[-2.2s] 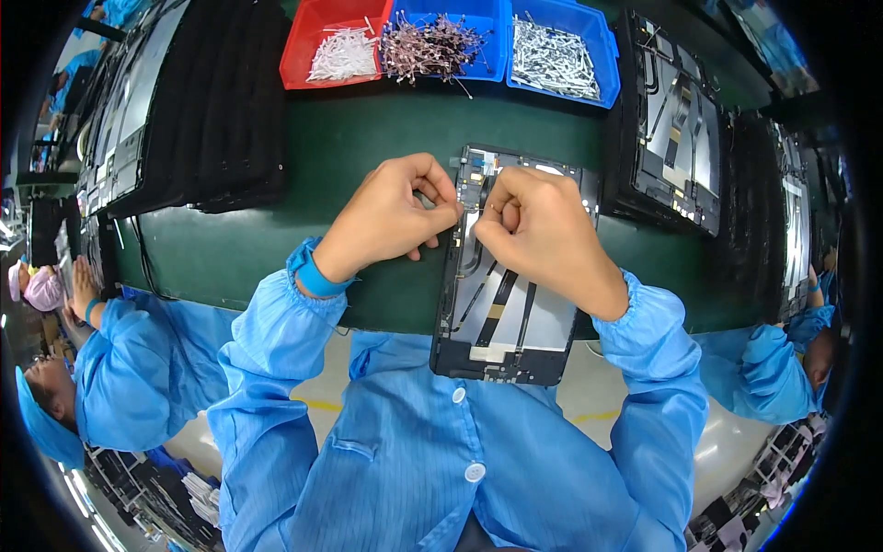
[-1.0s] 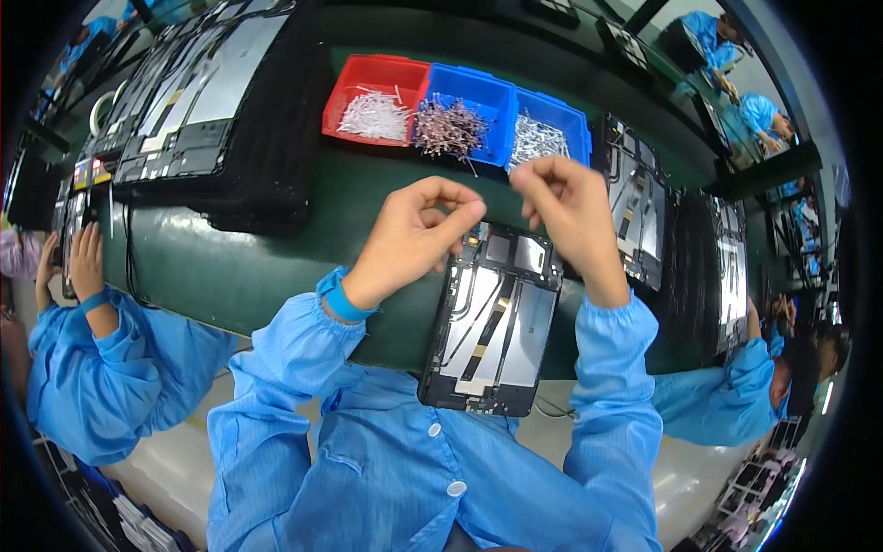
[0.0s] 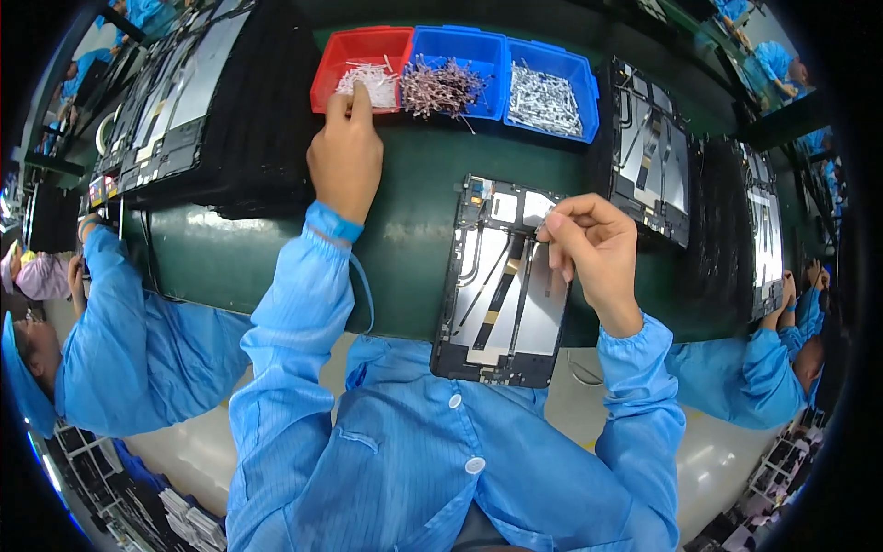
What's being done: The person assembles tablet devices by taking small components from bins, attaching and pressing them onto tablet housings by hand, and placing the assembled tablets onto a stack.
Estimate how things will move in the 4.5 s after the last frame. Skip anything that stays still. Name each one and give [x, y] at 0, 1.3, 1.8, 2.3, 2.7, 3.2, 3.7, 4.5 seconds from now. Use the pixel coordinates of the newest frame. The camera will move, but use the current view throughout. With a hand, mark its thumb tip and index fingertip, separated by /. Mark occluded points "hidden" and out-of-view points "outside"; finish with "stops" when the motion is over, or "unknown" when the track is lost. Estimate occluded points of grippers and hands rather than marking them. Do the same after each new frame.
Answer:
open tablet assembly: [506, 283] [462, 173] [463, 180] [468, 186] [471, 190] [441, 167] [665, 156] [664, 154]
small silver strip: [546, 221] [522, 256] [515, 263] [518, 270] [524, 269] hidden hidden hidden
left hand: [361, 117]/[364, 90] [461, 242]/[451, 190] [464, 239]/[446, 187] [468, 242]/[446, 188] [477, 247]/[448, 194] [457, 255]/[451, 218] [638, 167]/[615, 136] [536, 217]/[531, 194]
right hand: [552, 217]/[549, 216] [529, 253]/[529, 248] [524, 262]/[529, 259] [527, 267]/[533, 268] [533, 249]/[531, 237] [603, 257]/[632, 186] [702, 196]/[696, 176] [776, 275]/[763, 282]

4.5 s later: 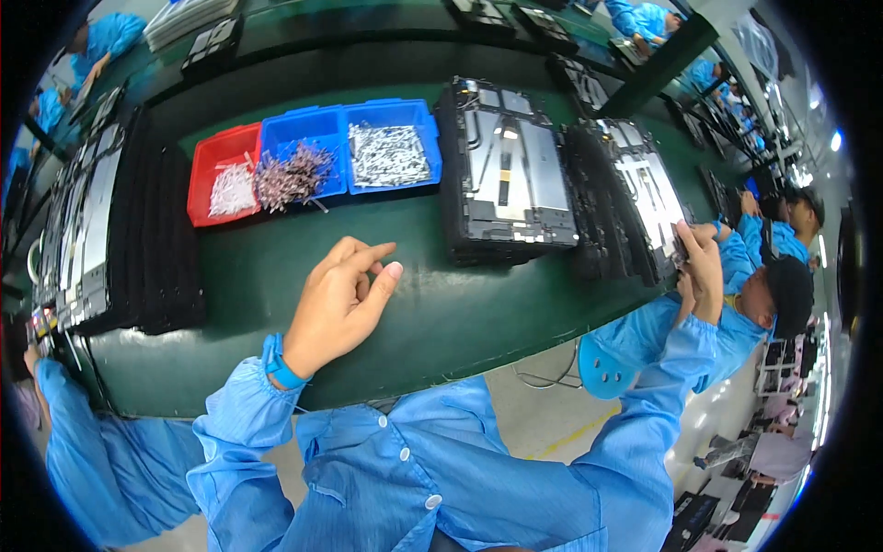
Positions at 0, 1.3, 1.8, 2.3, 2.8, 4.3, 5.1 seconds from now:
stack of tablet assemblies: [505, 186] [518, 172] [530, 158] [557, 233] [42, 339] [32, 211] [32, 211]
open tablet assembly: [646, 193] [525, 155] [537, 151] [568, 241] hidden hidden hidden
open tablet assembly: [579, 86] [579, 86] hidden hidden hidden [496, 62] [481, 69]
left hand: [395, 272]/[389, 250] [498, 197]/[464, 158] [524, 183]/[454, 185] [547, 323]/[463, 264] unknown
right hand: [683, 220]/[673, 231] [597, 200]/[589, 193] [616, 188]/[581, 175] [652, 315]/[621, 279] [101, 360]/[99, 315] [482, 49]/[488, 63] [509, 71]/[513, 88]

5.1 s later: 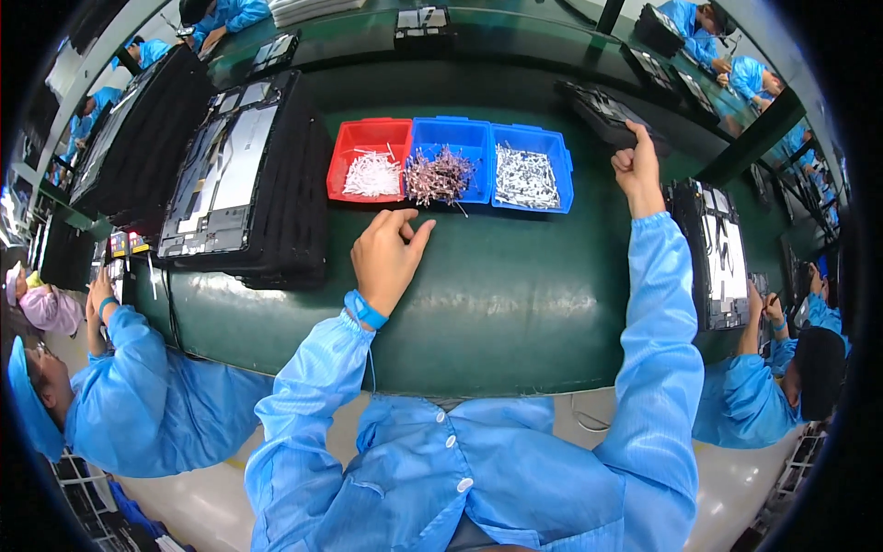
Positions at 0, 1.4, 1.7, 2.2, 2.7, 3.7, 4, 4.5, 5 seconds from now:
open tablet assembly: [610, 116] [522, 323] [514, 331] stops
small flex cable with pale backing: hidden [460, 290] [497, 303] [474, 299] [480, 308] [468, 294] stops
left hand: [428, 228]/[414, 219] [454, 294]/[458, 285] [492, 310]/[494, 301] [469, 305]/[470, 291] [462, 314]/[473, 299] [460, 295]/[454, 293] stops
right hand: [630, 121]/[632, 137] [574, 259]/[584, 233] [549, 266]/[558, 251] [557, 258]/[568, 246] [493, 314]/[493, 305] [482, 301]/[488, 298] stops

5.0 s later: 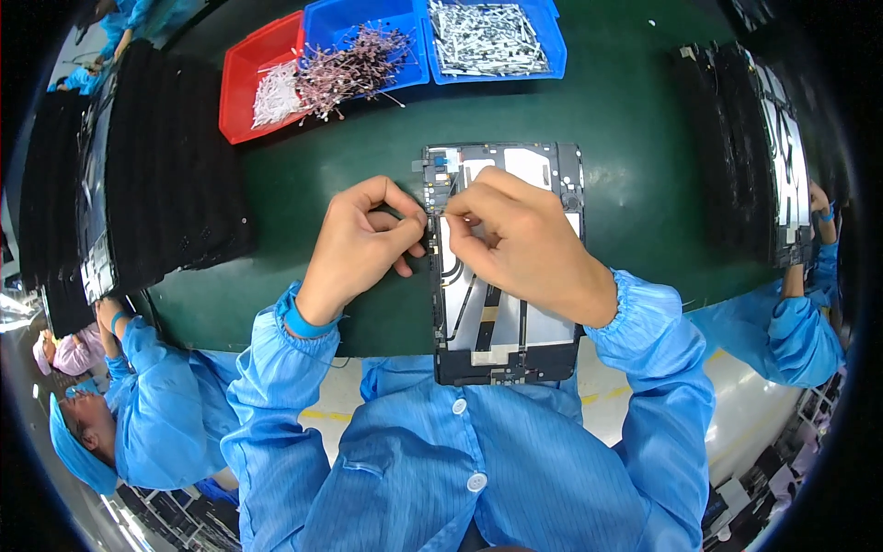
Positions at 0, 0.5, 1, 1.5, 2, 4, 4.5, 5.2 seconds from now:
open tablet assembly: [505, 268] [505, 268] [505, 268] [505, 268] [505, 268] [368, 197] [375, 198] [382, 202]
small silver strip: hidden hidden hidden [497, 34] [440, 143] [391, 366] [401, 368] [416, 359]
left hand: [422, 221]/[414, 217] [442, 210]/[429, 201] [426, 198]/[416, 197] [425, 185]/[420, 187] [426, 136]/[429, 134] [424, 256]/[349, 218] stops
right hand: [458, 228]/[465, 221] [482, 180]/[487, 181] [504, 49]/[504, 47] [502, 34]/[508, 38] [456, 144]/[462, 142] [402, 362]/[399, 353] [407, 368]/[424, 361] [423, 346]/[427, 332]

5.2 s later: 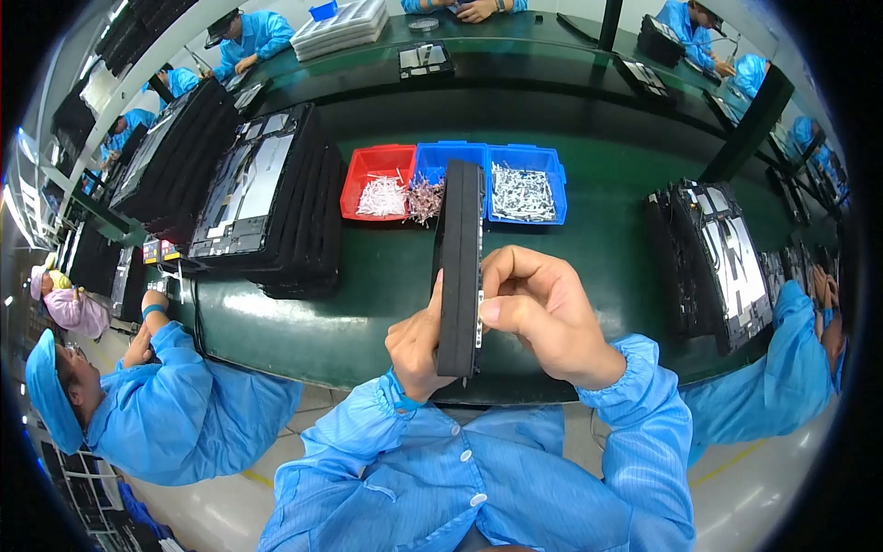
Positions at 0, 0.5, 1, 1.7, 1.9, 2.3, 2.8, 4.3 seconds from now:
open tablet assembly: [459, 269] [468, 272] [509, 276] [604, 249] [604, 241] stops
open tablet assembly: [731, 265] [731, 265] [731, 265] [731, 265] [731, 265] [730, 262] [731, 250] [494, 340]
left hand: [471, 316]/[444, 271] [481, 319]/[453, 270] [491, 291]/[495, 267] [579, 322]/[561, 270] [580, 316]/[559, 265] [660, 335]/[647, 275] [729, 269]/[689, 236] [431, 229]/[424, 232]
right hand: [486, 308]/[487, 305] [499, 334]/[499, 294] [600, 343]/[601, 299] [641, 284]/[649, 283] [679, 295]/[692, 291] [763, 279]/[758, 284] [768, 268]/[759, 274] [567, 305]/[567, 310]

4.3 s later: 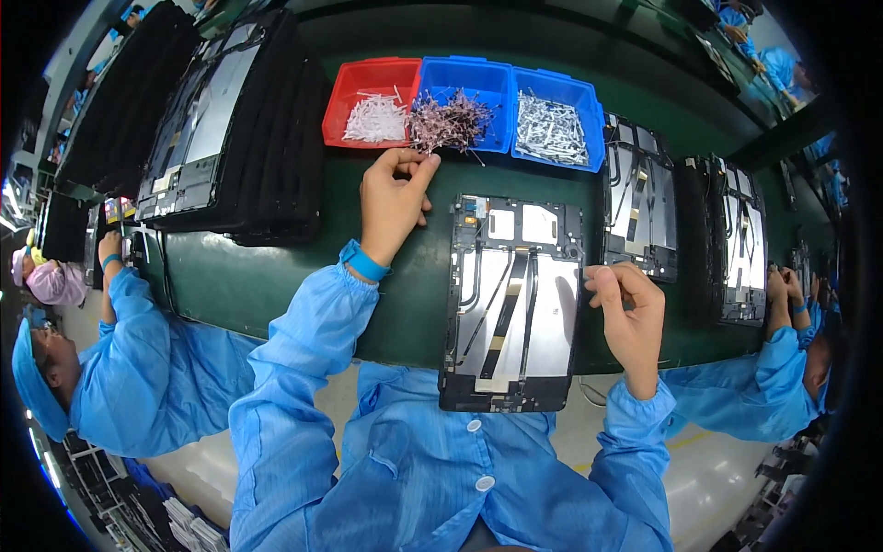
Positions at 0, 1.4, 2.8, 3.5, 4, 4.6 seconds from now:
small flex cable with pale backing: [432, 153] [473, 267] [458, 258] [456, 258] [460, 257] hidden
left hand: [437, 160]/[426, 163] [455, 274]/[462, 263] [446, 258]/[441, 256] [443, 256]/[441, 255] [451, 257]/[445, 253] [458, 248]/[445, 249]
right hand: [597, 272]/[594, 274] [489, 285]/[487, 267] [475, 270]/[485, 266] [479, 269]/[481, 261] [483, 265]/[490, 259] [580, 147]/[582, 146]

